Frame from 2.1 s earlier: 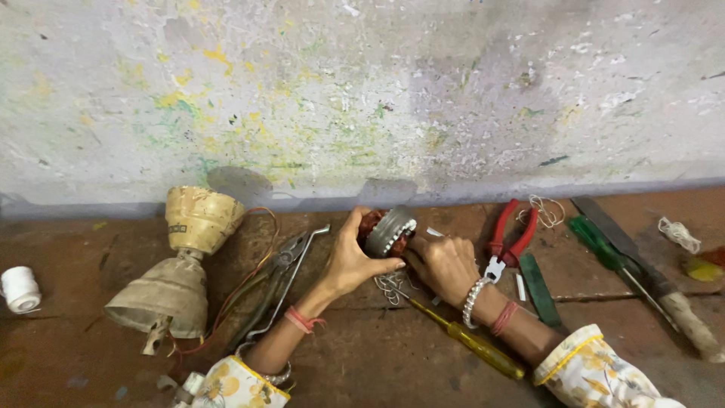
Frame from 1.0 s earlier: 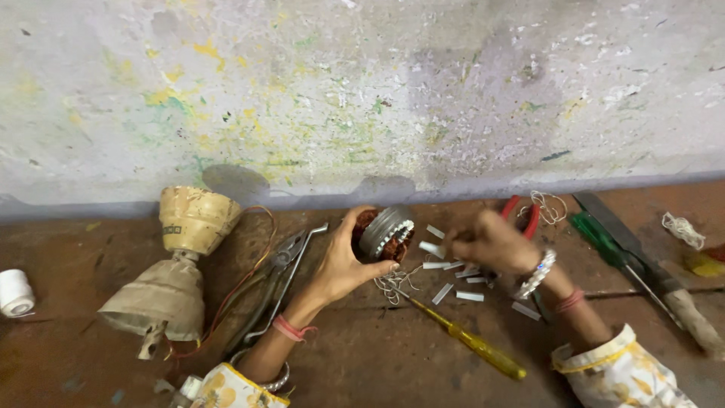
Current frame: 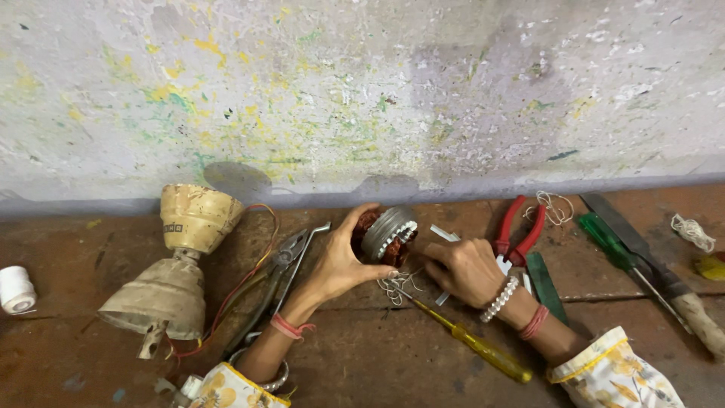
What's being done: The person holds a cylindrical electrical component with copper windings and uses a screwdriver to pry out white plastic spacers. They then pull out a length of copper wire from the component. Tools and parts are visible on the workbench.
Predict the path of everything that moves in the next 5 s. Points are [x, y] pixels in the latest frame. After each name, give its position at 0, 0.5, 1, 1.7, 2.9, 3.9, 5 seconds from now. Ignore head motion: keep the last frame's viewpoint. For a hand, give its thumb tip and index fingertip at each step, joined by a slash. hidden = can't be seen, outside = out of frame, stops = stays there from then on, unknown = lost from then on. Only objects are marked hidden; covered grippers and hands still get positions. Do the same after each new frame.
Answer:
yellow-handled screwdriver: [467, 338] [467, 338] [467, 338] [467, 338] [465, 333] [482, 301] [473, 300]
right hand: [426, 263]/[420, 249] [428, 266]/[421, 255] [429, 265]/[418, 250] [429, 270]/[415, 250] [418, 292]/[423, 284] [432, 254]/[427, 252] [428, 258]/[419, 248]

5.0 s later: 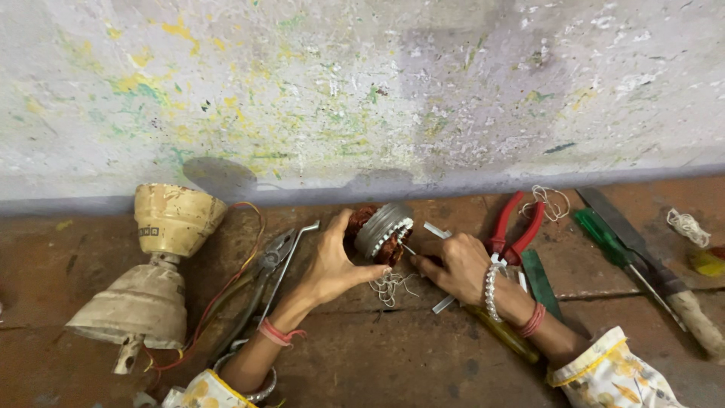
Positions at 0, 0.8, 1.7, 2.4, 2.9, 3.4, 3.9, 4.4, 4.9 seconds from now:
yellow-handled screwdriver: [469, 304] [465, 306] [463, 305] [457, 309] [460, 326] stops
white plastic spacer: hidden hidden hidden hidden hidden hidden [411, 254] [447, 237] hidden
right hand: [422, 259]/[413, 249] [416, 261]/[411, 249] [414, 259]/[413, 258] [410, 258]/[413, 260] [421, 270]/[414, 265] [401, 249]/[409, 241] [424, 251]/[424, 251] [447, 239]/[446, 230] [422, 238]/[416, 203]

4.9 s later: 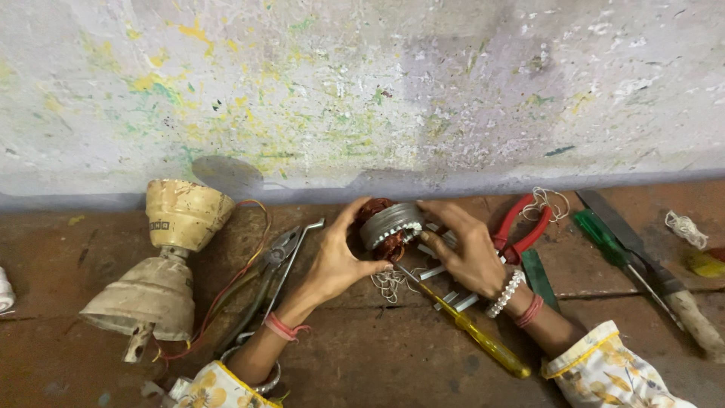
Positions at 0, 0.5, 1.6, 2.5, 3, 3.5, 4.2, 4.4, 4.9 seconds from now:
motor stator with copper windings: [390, 228] [375, 226] [381, 226] [358, 239] [355, 240] [351, 242] [348, 239] [352, 240] [357, 238]
left hand: [389, 269]/[367, 199] [364, 262]/[360, 196] [381, 265]/[355, 189] [343, 217]/[340, 192] [329, 228]/[335, 210] [333, 229]/[333, 215] [319, 220]/[321, 212] [322, 226]/[324, 221] [337, 226]/[336, 199]
right hand: [424, 236]/[419, 201] [423, 240]/[420, 203] [431, 236]/[424, 207] [428, 238]/[419, 210] [428, 239]/[418, 212] [428, 240]/[418, 215] [427, 242]/[417, 217] [422, 248]/[417, 237] [419, 249]/[412, 222]

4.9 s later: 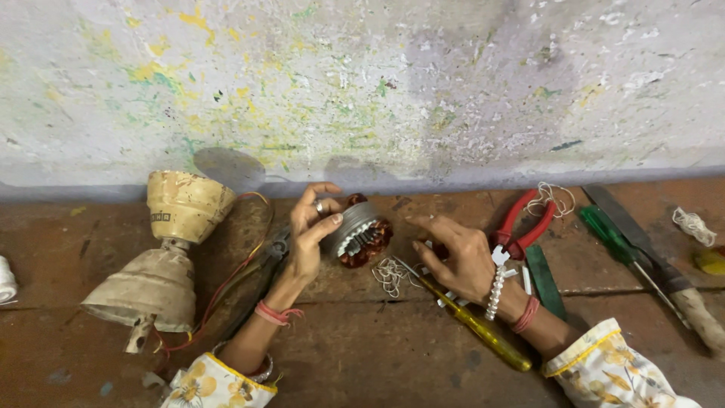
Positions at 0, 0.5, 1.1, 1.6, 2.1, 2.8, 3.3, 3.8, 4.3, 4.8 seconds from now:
motor stator with copper windings: [359, 232] [374, 217] [373, 223] [369, 226] [369, 227] [369, 218] [363, 225] [369, 220] stops
left hand: [339, 219]/[338, 193] [359, 227]/[350, 196] [349, 215]/[357, 200] [352, 218]/[359, 212] [359, 227]/[361, 217] [377, 255]/[368, 194] [370, 236]/[335, 164] [356, 216]/[359, 202] [391, 241]/[336, 181] [390, 256]/[338, 170]
right hand: [421, 244]/[414, 216] [423, 244]/[416, 219] [413, 257]/[409, 252] [396, 275]/[380, 232] [396, 276]/[389, 261] [400, 268]/[403, 258] [417, 262]/[402, 232] [408, 255]/[415, 244] [414, 285]/[450, 270] [402, 275]/[399, 250]

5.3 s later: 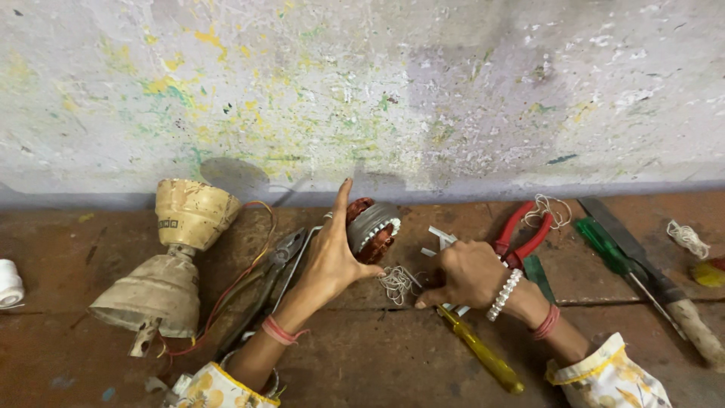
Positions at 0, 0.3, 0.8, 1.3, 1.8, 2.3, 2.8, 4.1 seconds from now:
yellow-handled screwdriver: [460, 329] [467, 311] [445, 317] stops
left hand: [384, 275]/[343, 181] [386, 275]/[345, 181] [379, 266]/[354, 194] [373, 264]/[357, 204] [376, 264]/[363, 209] stops
right hand: [424, 308]/[442, 278] [432, 281]/[432, 274] [407, 269]/[403, 261] [399, 263]/[399, 261] [402, 265]/[403, 264] [398, 264]/[405, 261] [400, 264]/[406, 262] [401, 263]/[402, 257]

